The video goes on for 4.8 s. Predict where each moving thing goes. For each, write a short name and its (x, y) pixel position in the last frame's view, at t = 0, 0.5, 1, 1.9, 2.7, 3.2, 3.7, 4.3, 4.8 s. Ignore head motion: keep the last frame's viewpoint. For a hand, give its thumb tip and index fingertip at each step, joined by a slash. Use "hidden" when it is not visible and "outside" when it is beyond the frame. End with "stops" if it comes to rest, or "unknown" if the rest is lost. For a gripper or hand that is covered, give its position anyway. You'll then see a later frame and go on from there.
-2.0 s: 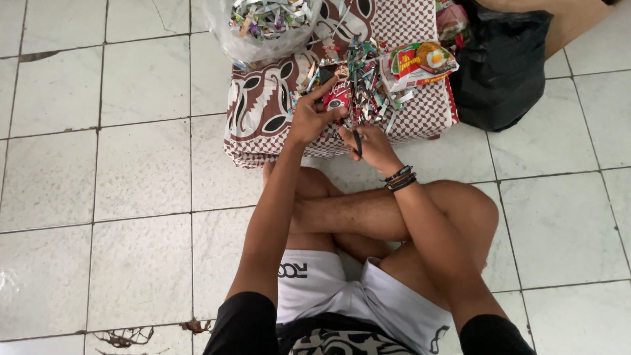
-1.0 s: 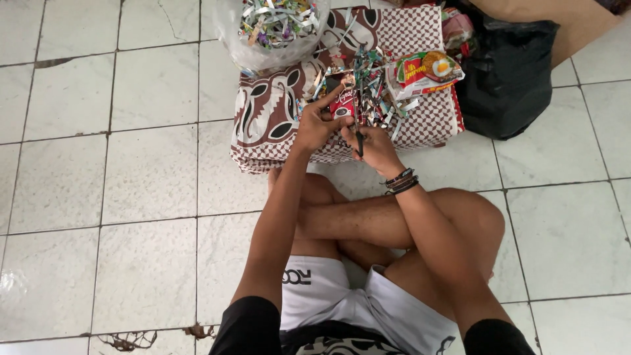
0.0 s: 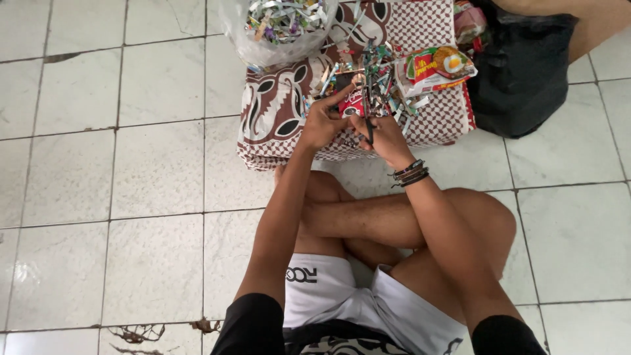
black-handled scissors: (367, 112) (365, 111) (367, 110) (372, 108) (374, 111) (372, 112) (373, 114) (384, 113) (370, 123)
red and black coffee sachet: (350, 96) (350, 94) (351, 94) (352, 98) (351, 100) (349, 102) (346, 104) (337, 93) (335, 93)
left hand: (352, 121)/(349, 87) (351, 123)/(351, 90) (351, 125)/(351, 89) (354, 127)/(350, 91) (354, 123)/(349, 93) (352, 114)/(351, 94) (349, 112)/(348, 97) (348, 106)/(339, 86) (353, 103)/(354, 94)
right hand: (348, 116)/(356, 139) (347, 115)/(360, 140) (347, 114)/(362, 139) (350, 108)/(366, 139) (355, 104)/(374, 139) (359, 113)/(362, 138) (357, 118)/(362, 139) (377, 113)/(364, 134) (356, 135)/(350, 144)

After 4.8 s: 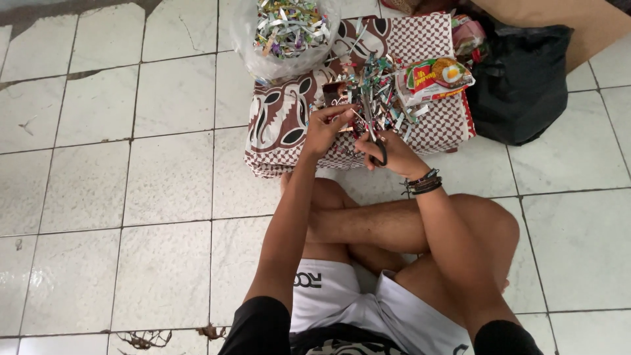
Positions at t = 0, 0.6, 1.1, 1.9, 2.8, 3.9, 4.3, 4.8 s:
black-handled scissors: (371, 130) (391, 125) (374, 151) (357, 145) (357, 143) (380, 133) (380, 132) (399, 120)
red and black coffee sachet: (337, 103) (323, 103) (317, 98) stops
left hand: (355, 111)/(356, 103) (345, 107)/(338, 99) (332, 101)/(327, 97) (338, 107)/(333, 103) stops
right hand: (357, 142)/(353, 150) (373, 132)/(371, 143) (377, 150)/(361, 175) (357, 145)/(344, 170) (355, 145)/(343, 166) (377, 131)/(357, 149) (377, 133)/(362, 152) (390, 121)/(376, 139)

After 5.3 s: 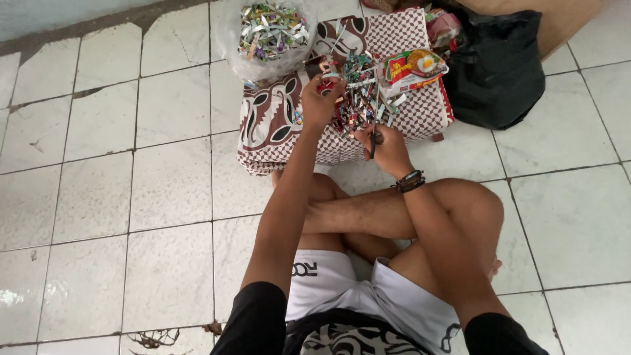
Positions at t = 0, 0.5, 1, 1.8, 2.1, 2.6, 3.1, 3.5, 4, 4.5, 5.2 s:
red and black coffee sachet: (321, 76) (340, 60) (341, 52) (344, 64) (345, 71) (338, 76) (345, 82) (348, 80) (338, 73) (351, 82) (354, 85)
left hand: (344, 81)/(337, 80) (352, 66)/(356, 63) (346, 56)/(357, 46) (350, 80)/(348, 49) (348, 85)/(326, 70) (337, 85)/(331, 83) (346, 89)/(340, 87) (347, 88)/(344, 83) (335, 82)/(335, 78) (349, 87)/(358, 78) (350, 90)/(358, 81)
right hand: (356, 132)/(362, 137) (356, 137)/(362, 145) (361, 140)/(364, 150) (357, 139)/(362, 151) (358, 137)/(357, 144) (357, 141)/(359, 146) (359, 137)/(360, 150) (358, 136)/(356, 149) (361, 140)/(357, 157) stops

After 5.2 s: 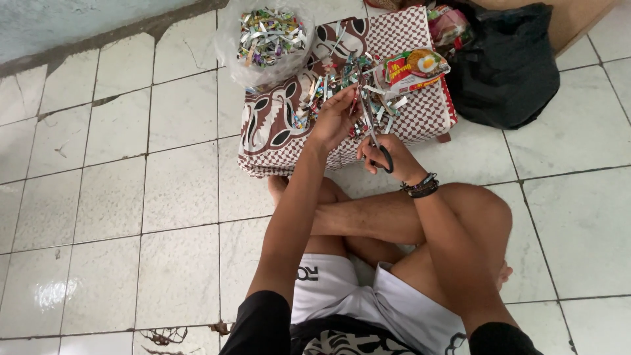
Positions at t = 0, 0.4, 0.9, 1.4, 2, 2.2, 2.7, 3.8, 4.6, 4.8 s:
left hand: (350, 93)/(358, 85) (345, 90)/(354, 83) (344, 80)/(350, 81) (349, 79)/(352, 80) (354, 86)/(355, 79) (361, 92)/(356, 81) stops
right hand: (360, 143)/(359, 159) (360, 143)/(358, 160) (365, 142)/(357, 157) (363, 144)/(356, 159) (367, 139)/(358, 155) stops

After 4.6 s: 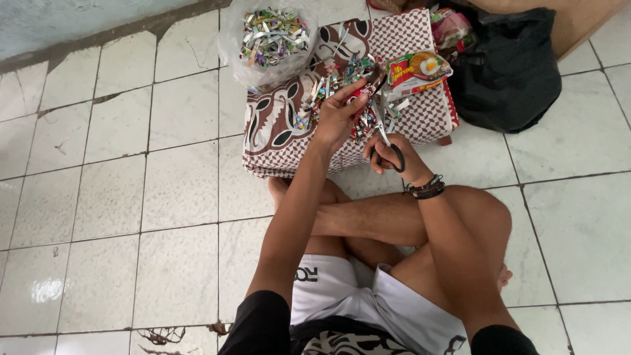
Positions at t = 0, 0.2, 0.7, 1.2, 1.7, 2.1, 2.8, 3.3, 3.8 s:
black-handled scissors: (384, 133) (382, 137) (382, 132) (372, 137) (411, 113) (417, 116) (430, 113) (423, 112) (423, 111)
red and black coffee sachet: (366, 90) (365, 91) (368, 90) (361, 81) (371, 88) (375, 92) (339, 87) (333, 96) (329, 95)
left hand: (368, 95)/(362, 79) (367, 95)/(361, 79) (366, 99)/(364, 87) (351, 87)/(361, 83) (372, 105)/(376, 95) (372, 105)/(378, 99) (339, 98)/(334, 91) (330, 108)/(327, 100) (323, 107)/(320, 100)
right hand: (376, 140)/(362, 155) (373, 141)/(360, 157) (375, 136)/(359, 154) (359, 141)/(361, 167) (378, 116)/(383, 119) (381, 117)/(391, 115) (407, 125)/(420, 117) stops

